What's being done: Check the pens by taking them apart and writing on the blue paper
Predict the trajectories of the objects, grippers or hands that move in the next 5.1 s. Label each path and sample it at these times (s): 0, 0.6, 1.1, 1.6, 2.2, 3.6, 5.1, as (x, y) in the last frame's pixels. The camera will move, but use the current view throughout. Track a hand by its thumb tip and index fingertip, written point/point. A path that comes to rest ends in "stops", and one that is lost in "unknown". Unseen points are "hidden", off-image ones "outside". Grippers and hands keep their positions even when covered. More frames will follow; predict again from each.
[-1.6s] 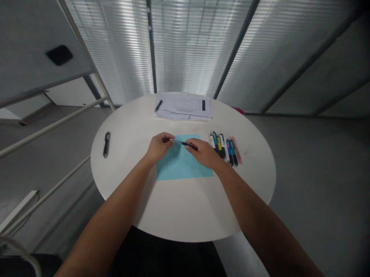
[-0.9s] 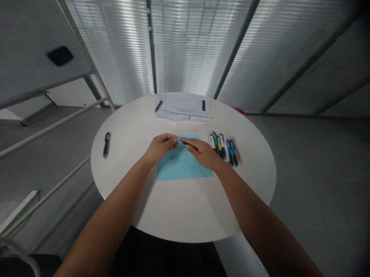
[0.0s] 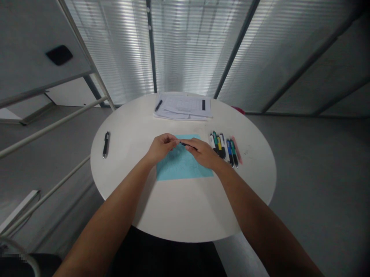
left hand: (179, 141)/(177, 142) (179, 142)/(177, 147) (181, 144)/(179, 144) (180, 144)/(180, 144) (178, 142)/(176, 145) (179, 141)/(178, 140) (171, 133)/(168, 140)
right hand: (187, 146)/(179, 141) (185, 149)/(182, 146) (185, 149)/(184, 147) (186, 147)/(180, 145) (186, 147)/(182, 143) (186, 146)/(185, 148) (187, 146)/(188, 148)

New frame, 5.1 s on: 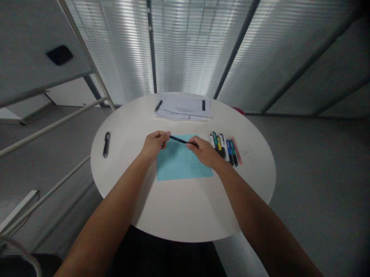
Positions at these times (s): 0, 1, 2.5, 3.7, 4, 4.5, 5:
black pen with silver trim: (184, 142) (199, 135) (200, 140) (212, 139) (213, 138) (213, 143) (209, 138)
left hand: (171, 133)/(167, 139) (182, 147)/(182, 145) (168, 145)/(170, 144) stops
right hand: (187, 145)/(188, 147) (220, 121)/(202, 136) (189, 140)/(190, 149) (203, 131)/(196, 142) (207, 131)/(203, 130) (212, 123)/(213, 125) (203, 137)/(206, 122)

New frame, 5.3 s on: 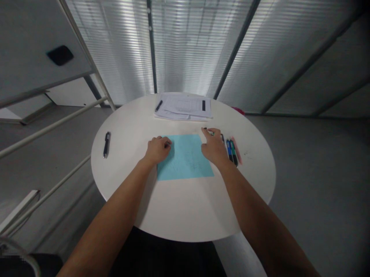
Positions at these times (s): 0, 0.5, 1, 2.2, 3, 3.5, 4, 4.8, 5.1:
black pen with clip: (107, 145) (107, 145) (107, 145) (107, 145) (134, 136) (169, 139) (180, 140) (183, 136) (183, 136)
left hand: (168, 146)/(171, 144) (168, 145)/(170, 144) (147, 134)/(142, 127) (134, 136)/(126, 135) (135, 140)/(133, 133) (168, 140)/(174, 138) (175, 142)/(175, 137) (166, 131)/(168, 132) (166, 130)/(168, 131)
right hand: (206, 144)/(203, 129) (209, 143)/(204, 136) (203, 141)/(199, 140) (201, 142)/(196, 142) (200, 142)/(195, 141) (195, 139)/(191, 139) (192, 139)/(190, 146) (199, 133)/(197, 141) (199, 133)/(200, 144)

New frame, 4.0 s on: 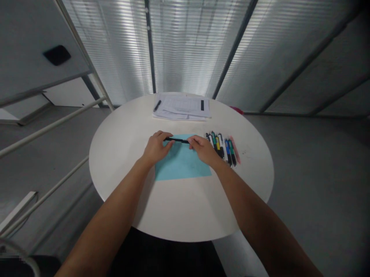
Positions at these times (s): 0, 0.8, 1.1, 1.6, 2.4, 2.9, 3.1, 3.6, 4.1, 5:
left hand: (173, 142)/(173, 137) (164, 131)/(166, 132) stops
right hand: (190, 139)/(188, 146) (197, 133)/(195, 141) (197, 132)/(198, 143) (197, 131)/(198, 142) (196, 131)/(196, 142) (196, 131)/(195, 139) (197, 131)/(196, 139) (197, 131)/(198, 141) (197, 132)/(196, 140) (198, 133)/(195, 139)

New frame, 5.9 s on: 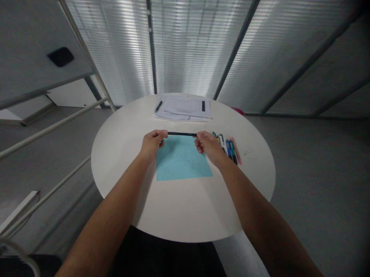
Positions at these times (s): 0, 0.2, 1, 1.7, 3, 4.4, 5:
black pen with clip: (182, 134) (182, 134) (184, 135) (185, 135) (185, 135) (190, 134) (187, 139)
left hand: (168, 132)/(167, 135) (167, 130)/(165, 137) (169, 133)/(168, 136) (170, 133)/(168, 136) (169, 133)/(167, 135) (166, 143)/(166, 139) (174, 142)/(174, 141)

